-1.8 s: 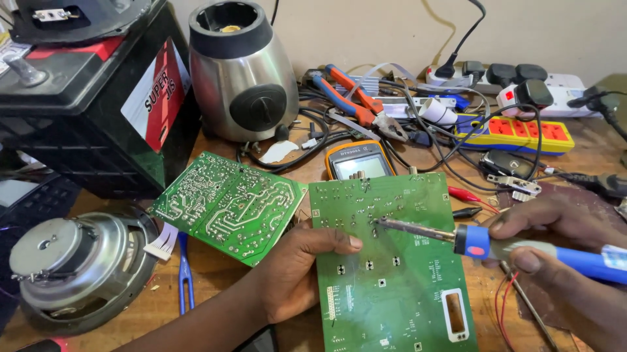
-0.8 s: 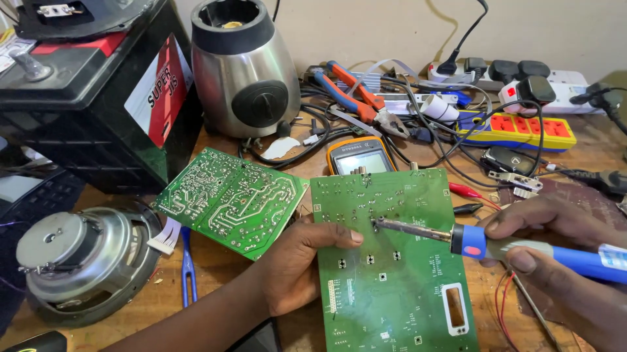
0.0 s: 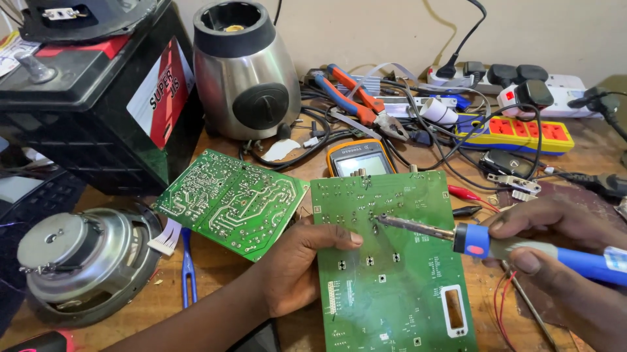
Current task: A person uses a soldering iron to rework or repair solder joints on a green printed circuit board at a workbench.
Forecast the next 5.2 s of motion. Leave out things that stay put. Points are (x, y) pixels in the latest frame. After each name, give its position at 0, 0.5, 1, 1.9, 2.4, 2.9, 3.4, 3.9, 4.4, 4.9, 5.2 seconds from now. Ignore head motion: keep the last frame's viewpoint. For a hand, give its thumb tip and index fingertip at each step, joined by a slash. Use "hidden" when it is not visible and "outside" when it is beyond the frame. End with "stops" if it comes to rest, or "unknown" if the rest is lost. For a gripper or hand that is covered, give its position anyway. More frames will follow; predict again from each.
blue soldering iron: (509, 249) (514, 249) (485, 255) (487, 255) (489, 253) (489, 249) (483, 248) (486, 248) (540, 208) outside outside
large green circuit board with white-framed slot: (392, 269) (392, 270) (388, 270) (390, 269) (389, 271) (389, 270) (390, 270) (389, 270) (391, 274) (401, 293) (402, 284)
left hand: (360, 243)/(379, 217) (358, 243)/(377, 219) (358, 247)/(378, 215) (357, 248)/(375, 218) (357, 248)/(376, 218) (357, 247)/(374, 217) (356, 246)/(373, 221) (357, 246)/(371, 223) (360, 250)/(380, 216) (368, 236)/(373, 232) (354, 238)/(355, 225)
right hand: (515, 253)/(500, 236) (529, 258)/(507, 233) (490, 265)/(477, 245) (496, 263)/(479, 243) (500, 260)/(480, 239) (505, 258)/(482, 233) (497, 255)/(474, 233) (501, 256)/(478, 230) (559, 211)/(531, 193) outside/(623, 153) outside

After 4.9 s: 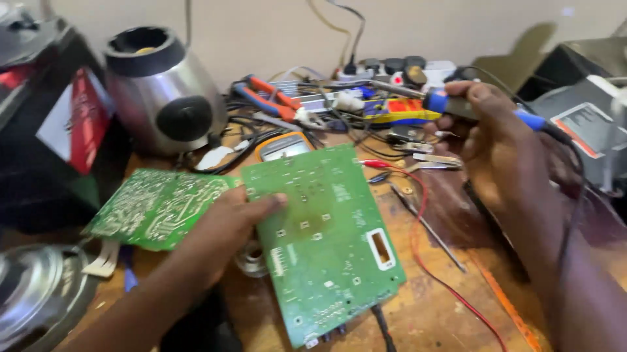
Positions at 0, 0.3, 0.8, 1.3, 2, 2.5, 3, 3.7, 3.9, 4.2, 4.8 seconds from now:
blue soldering iron: (462, 108) (471, 99) (425, 126) (422, 132) (412, 136) (410, 137) (408, 138) (428, 157) (425, 158) (422, 161) (421, 167)
large green circuit board with white-framed slot: (321, 238) (324, 233) (331, 225) (330, 225) (330, 225) (330, 225) (332, 227) stops
left hand: (287, 199)/(295, 198) (279, 206)/(281, 197) (278, 198)/(282, 194) (237, 191)/(245, 182) (280, 196)/(279, 211) (283, 186)/(271, 211) (269, 173)/(260, 197) (288, 201)/(284, 163) (291, 207)/(280, 157) (290, 208)/(281, 159) (285, 208)/(280, 160)
right hand: (477, 96)/(451, 92) (475, 80)/(450, 84) (410, 128)/(399, 125) (406, 137)/(392, 129) (392, 140)/(388, 132) (391, 144)/(386, 135) (394, 143)/(389, 130) (422, 145)/(402, 150) (417, 141)/(397, 150) (414, 145)/(396, 154) (410, 154)/(397, 162)

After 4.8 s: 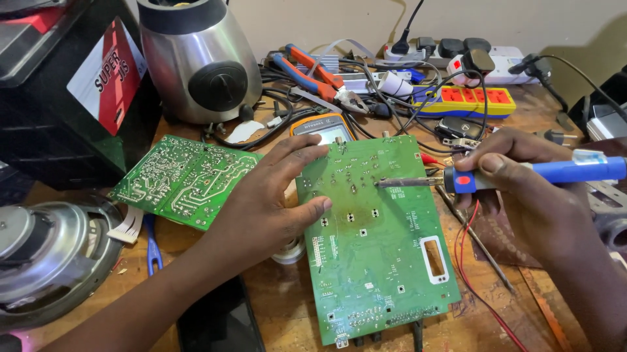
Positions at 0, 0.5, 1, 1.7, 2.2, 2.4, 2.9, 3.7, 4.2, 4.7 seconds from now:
blue soldering iron: (494, 179) (493, 182) (489, 197) (491, 196) (497, 182) (493, 182) (491, 182) (492, 181) (496, 170) (489, 175)
right hand: (483, 161)/(463, 168) (481, 164)/(462, 170) (471, 190)/(455, 189) (474, 188)/(461, 190) (479, 170)/(462, 169) (476, 172)/(459, 169) (475, 171)/(457, 172) (474, 172)/(456, 174) (480, 162)/(464, 156) (472, 167)/(456, 163)

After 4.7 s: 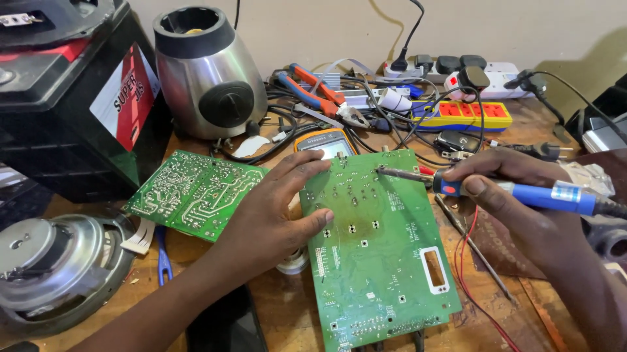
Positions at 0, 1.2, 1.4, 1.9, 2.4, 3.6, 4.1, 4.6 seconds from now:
right hand: (467, 181)/(451, 177) (464, 187)/(450, 181) (462, 188)/(446, 182) (463, 189)/(446, 182) (459, 193)/(443, 186) (464, 187)/(448, 184) stops

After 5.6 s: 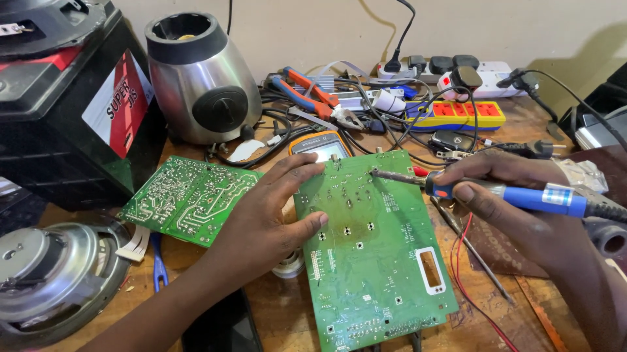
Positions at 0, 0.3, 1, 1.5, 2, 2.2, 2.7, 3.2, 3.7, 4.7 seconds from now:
blue soldering iron: (473, 191) (473, 191) (477, 189) (491, 163) (523, 140) (516, 144) (485, 182) (474, 188) (471, 189) (467, 194)
left hand: (324, 219)/(323, 166) (323, 218)/(323, 167) (323, 219)/(323, 166) (324, 219)/(324, 169) (320, 214)/(318, 167) (315, 209)/(314, 162) stops
right hand: (456, 186)/(439, 183) (458, 187)/(439, 182) (462, 185)/(446, 180) (475, 155)/(460, 142) (507, 127)/(492, 114) (502, 131)/(487, 120) (470, 176)/(450, 170) (458, 177)/(439, 175) (456, 180)/(436, 177) (450, 188)/(433, 184)

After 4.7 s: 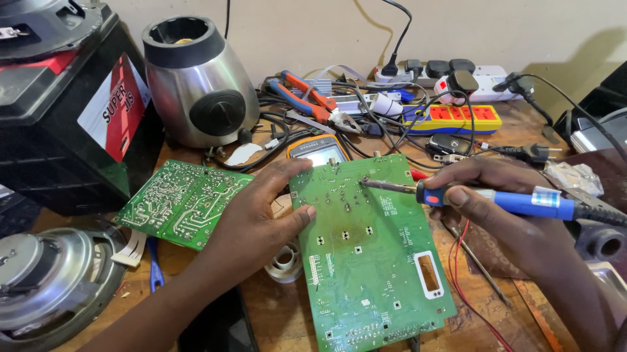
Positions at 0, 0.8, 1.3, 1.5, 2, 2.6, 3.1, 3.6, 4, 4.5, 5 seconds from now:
right hand: (449, 191)/(432, 187) (449, 193)/(434, 188) (445, 195)/(425, 189) (446, 197)/(426, 189) (447, 196)/(426, 189) (446, 199)/(427, 189) (452, 199)/(434, 192) (457, 199)/(438, 193) (449, 201)/(429, 195) stops

